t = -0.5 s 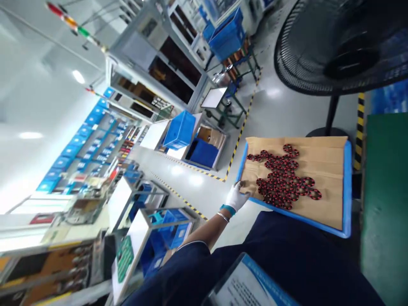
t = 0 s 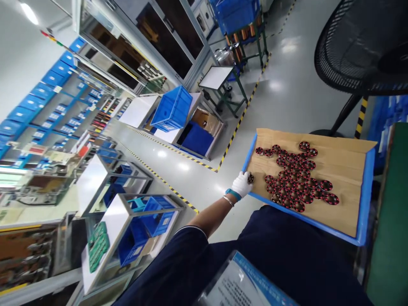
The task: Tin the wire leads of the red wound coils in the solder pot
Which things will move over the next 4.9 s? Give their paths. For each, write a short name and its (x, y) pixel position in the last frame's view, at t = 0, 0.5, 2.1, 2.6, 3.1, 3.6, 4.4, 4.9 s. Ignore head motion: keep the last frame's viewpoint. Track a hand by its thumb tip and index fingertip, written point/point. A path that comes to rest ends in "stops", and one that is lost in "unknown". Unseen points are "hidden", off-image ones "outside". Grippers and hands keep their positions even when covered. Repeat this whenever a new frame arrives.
red wound coil: (251, 178) (263, 169) hidden hidden hidden hidden hidden hidden
bunch of red wound coils: (292, 158) (292, 158) (292, 158) (287, 159) (287, 159) (286, 158) outside outside
left hand: (252, 185)/(251, 174) (266, 175)/(265, 166) (283, 179)/(275, 148) (280, 172)/(284, 145) (281, 171)/(288, 150) (283, 167)/(288, 152) (379, 279)/outside outside

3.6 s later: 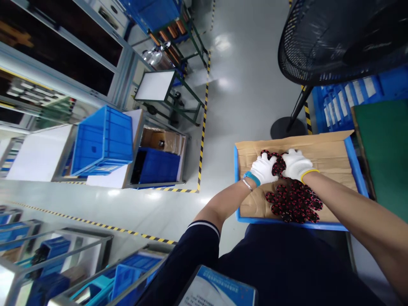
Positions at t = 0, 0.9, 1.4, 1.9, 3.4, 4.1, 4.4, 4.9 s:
bunch of red wound coils: (278, 165) outside outside hidden hidden hidden hidden hidden
bunch of red wound coils: (286, 207) (286, 207) (286, 207) (286, 207) (295, 201) (296, 200) (296, 197) (287, 190)
left hand: (278, 176)/(277, 157) (406, 262)/outside outside (308, 231)/(290, 192) (290, 213)/(297, 191) (289, 209)/(297, 189) (289, 205)/(298, 188) (283, 202)/(289, 180)
right hand: (281, 172)/(283, 162) outside unknown

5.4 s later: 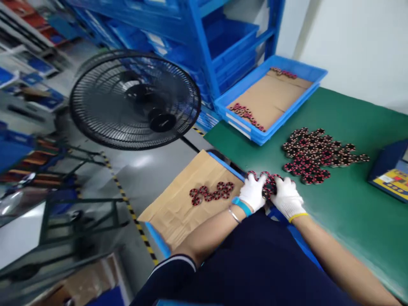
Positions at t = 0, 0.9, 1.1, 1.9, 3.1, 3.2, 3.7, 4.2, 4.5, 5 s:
left hand: (266, 196)/(266, 177) (250, 201)/(234, 187) (220, 231)/(203, 219) (217, 213)/(199, 189) (217, 204)/(207, 185) (217, 204)/(207, 186) (217, 205)/(207, 183) (218, 205)/(208, 184) (217, 203)/(207, 185) (219, 195)/(209, 177)

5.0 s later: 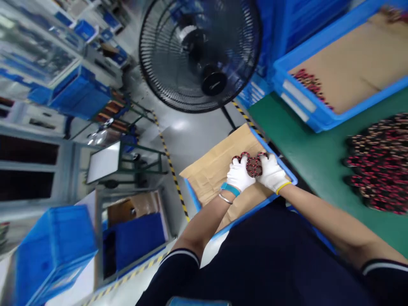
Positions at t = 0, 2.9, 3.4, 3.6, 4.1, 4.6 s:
right hand: (257, 173)/(260, 155) (371, 249)/(374, 230) (369, 248)/(372, 234) (362, 246)/(364, 234) (347, 256)/(348, 246) unknown

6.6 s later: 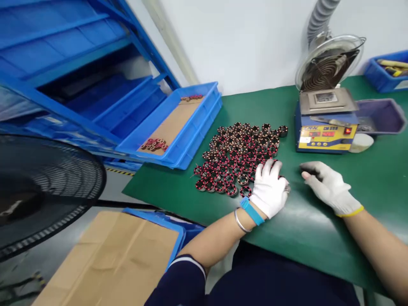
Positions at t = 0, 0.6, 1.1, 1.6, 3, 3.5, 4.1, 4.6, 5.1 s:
red wound coil: hidden (303, 191) (304, 190) (305, 190) (316, 181) (318, 180) (316, 182) (317, 181) (320, 179)
left hand: (288, 188)/(284, 185) (311, 197)/(300, 180) (318, 199)/(301, 185) (316, 199)/(301, 186) (318, 183)/(308, 191) (322, 188)/(310, 195) (300, 178)/(291, 186) (302, 182)/(294, 195) (297, 182)/(296, 187)
right hand: (302, 173)/(300, 167) (311, 187)/(301, 174) (321, 185)/(319, 184) (319, 190)/(311, 183) (317, 186)/(317, 173) (317, 185)/(319, 171) (316, 186)/(320, 172) (317, 185)/(322, 170) (319, 182)/(328, 169)

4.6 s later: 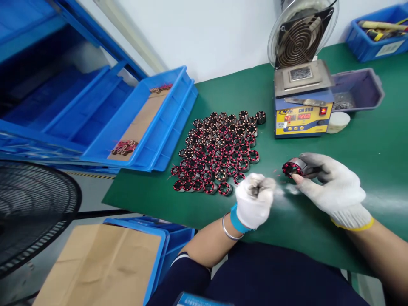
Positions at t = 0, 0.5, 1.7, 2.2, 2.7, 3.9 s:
red wound coil: (292, 169) (295, 167) (314, 51) (321, 32) (275, 161) (312, 63)
left hand: (271, 176)/(266, 189) (263, 177)/(267, 180) (316, 214)/(302, 200) (312, 206)/(303, 187) (287, 180)/(263, 155) (291, 184)/(274, 156)
right hand: (291, 175)/(298, 157) (293, 171)/(303, 155) (308, 66)/(317, 48) (309, 54)/(324, 29) unknown

